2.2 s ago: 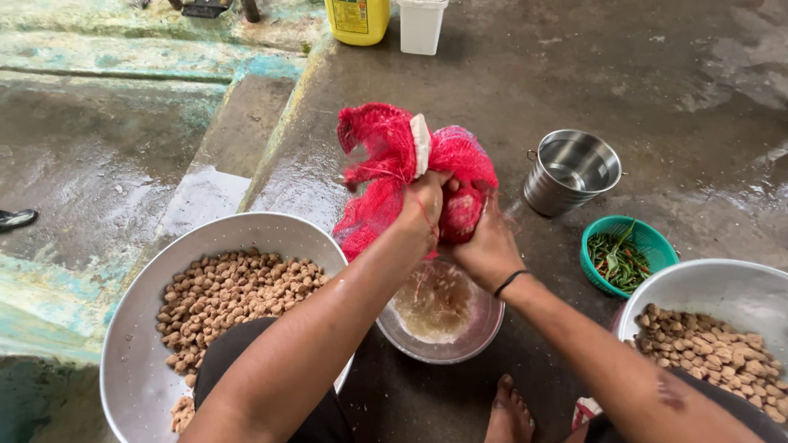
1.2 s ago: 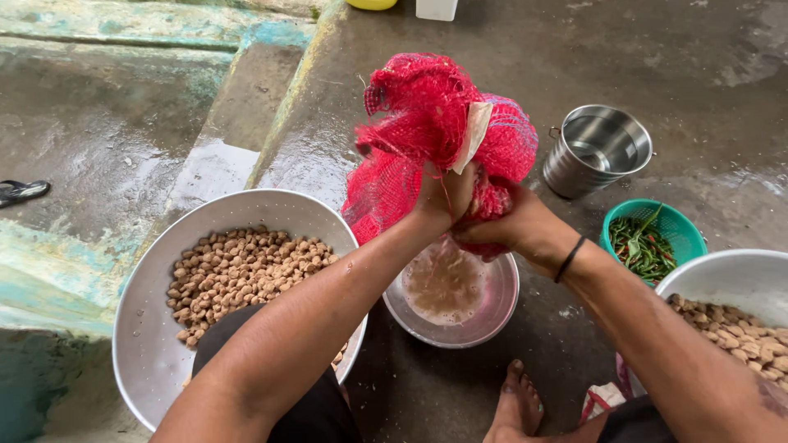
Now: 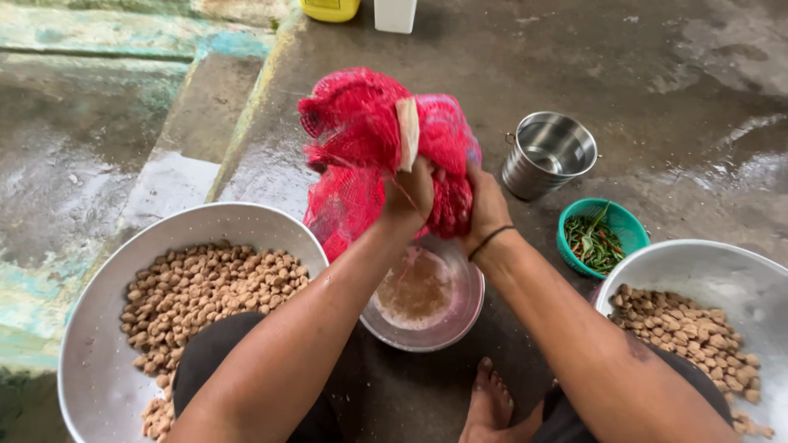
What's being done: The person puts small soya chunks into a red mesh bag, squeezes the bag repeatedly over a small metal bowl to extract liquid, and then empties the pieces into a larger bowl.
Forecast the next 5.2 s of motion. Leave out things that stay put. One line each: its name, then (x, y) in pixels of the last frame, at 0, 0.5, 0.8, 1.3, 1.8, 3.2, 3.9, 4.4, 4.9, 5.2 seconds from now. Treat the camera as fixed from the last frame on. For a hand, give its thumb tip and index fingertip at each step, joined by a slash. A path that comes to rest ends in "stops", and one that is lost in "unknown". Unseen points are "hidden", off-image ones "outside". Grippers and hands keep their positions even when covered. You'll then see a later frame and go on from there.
red mesh bag of soya chunks: (394, 160) (383, 168) (390, 163) (407, 153) (422, 161) (421, 167) (394, 148) (379, 150) stops
left hand: (433, 156)/(438, 163) (400, 140)/(409, 138) (398, 132)/(410, 131) (414, 130)/(413, 144) (448, 168)/(451, 185) (445, 170)/(450, 171) (427, 139)/(425, 149) (404, 121)/(406, 128) (399, 118)/(405, 123) (395, 122)/(404, 126)
right hand: (466, 158)/(443, 161) (458, 154)/(446, 168) (456, 145)/(442, 158) (484, 180)/(397, 201) (445, 237)/(410, 217) (434, 228)/(430, 192) (466, 148)/(444, 149) (467, 131)/(453, 144) (467, 129)/(460, 153) (466, 128)/(454, 154)

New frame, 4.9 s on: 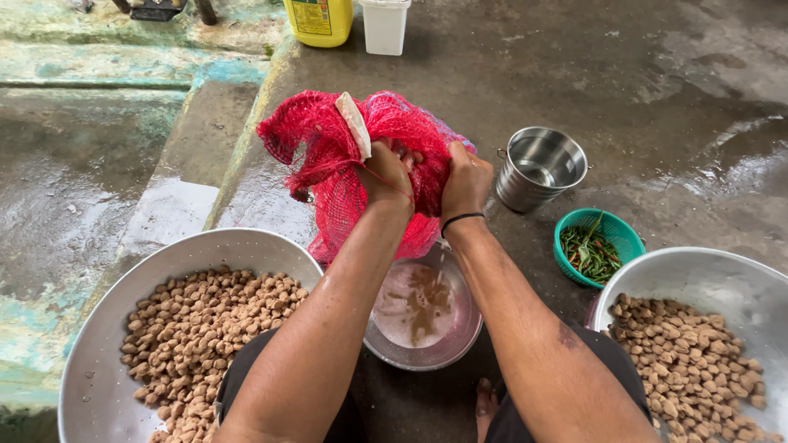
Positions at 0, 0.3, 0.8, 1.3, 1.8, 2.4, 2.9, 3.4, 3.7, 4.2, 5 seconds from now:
red mesh bag of soya chunks: (369, 166) (370, 165) (399, 163) (393, 174) (397, 179) (396, 177) (387, 181) (404, 172) (404, 183) stops
left hand: (389, 136)/(394, 141) (385, 139)/(394, 143) (379, 127)/(391, 144) (400, 178)/(410, 187) (416, 186)/(417, 193) (421, 180)/(417, 185) (395, 166)/(408, 176) (405, 161)/(415, 172) (403, 179)/(407, 184) (416, 183)/(417, 187) (390, 160)/(403, 165)
right hand: (456, 146)/(450, 169) (454, 146)/(443, 171) (451, 194)/(406, 183) (396, 254)/(396, 220) (397, 249)/(413, 209) (399, 247)/(417, 215) (397, 231)/(430, 187) (415, 232)/(402, 210) (412, 238)/(406, 218) (409, 239)/(415, 215) (405, 231)/(429, 200)

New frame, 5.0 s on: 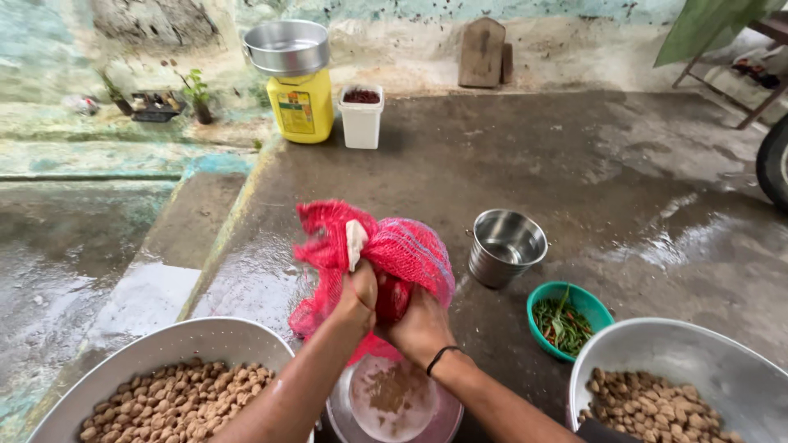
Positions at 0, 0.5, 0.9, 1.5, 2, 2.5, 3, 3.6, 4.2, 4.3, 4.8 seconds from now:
red mesh bag of soya chunks: (373, 271) (367, 270) (346, 261) (354, 260) (398, 267) (395, 260) (385, 257) (388, 267) stops
left hand: (363, 250)/(375, 253) (357, 245)/(371, 243) (346, 234)/(362, 230) (339, 224)/(352, 227) (387, 258)/(406, 264) (374, 262)/(403, 258) (389, 249)/(400, 250) (370, 239)/(390, 237) (365, 243)/(393, 246) (369, 251)/(389, 248) (354, 261)/(391, 252)
right hand: (375, 322)/(398, 290) (411, 259)/(388, 270) (404, 239)/(394, 250) (400, 254)/(375, 262) (391, 353)/(375, 347) (385, 339)/(383, 321) (381, 324)/(379, 304) (379, 328)/(389, 311) (395, 327)/(367, 323) (388, 331)/(376, 316) (387, 334)/(390, 332)

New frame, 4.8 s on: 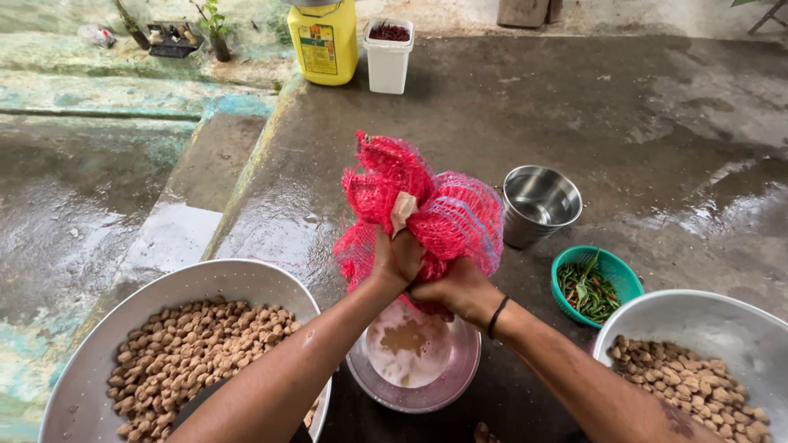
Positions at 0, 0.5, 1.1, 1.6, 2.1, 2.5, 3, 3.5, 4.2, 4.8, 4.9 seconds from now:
red mesh bag of soya chunks: (421, 221) (421, 217) (405, 202) (389, 201) (383, 206) (390, 194) (423, 204) (407, 213) (414, 207) stops
left hand: (381, 218)/(419, 210) (387, 208)/(423, 200) (411, 201)/(410, 199) (387, 186)/(394, 181) (369, 184)/(386, 174) (357, 175)/(388, 162) (387, 184)/(409, 177) (394, 199)/(411, 197) (396, 185)/(411, 174) (382, 197)/(421, 187) (380, 195)/(420, 184)
right hand: (418, 296)/(422, 293) (416, 295)/(418, 286) (445, 220)/(417, 218) (449, 210)/(421, 199) (452, 208)/(440, 209) (457, 206)/(434, 203) (421, 278)/(407, 268) (408, 275)/(410, 260) (426, 258)/(407, 240) (412, 271)/(410, 271) (412, 270)/(411, 265)

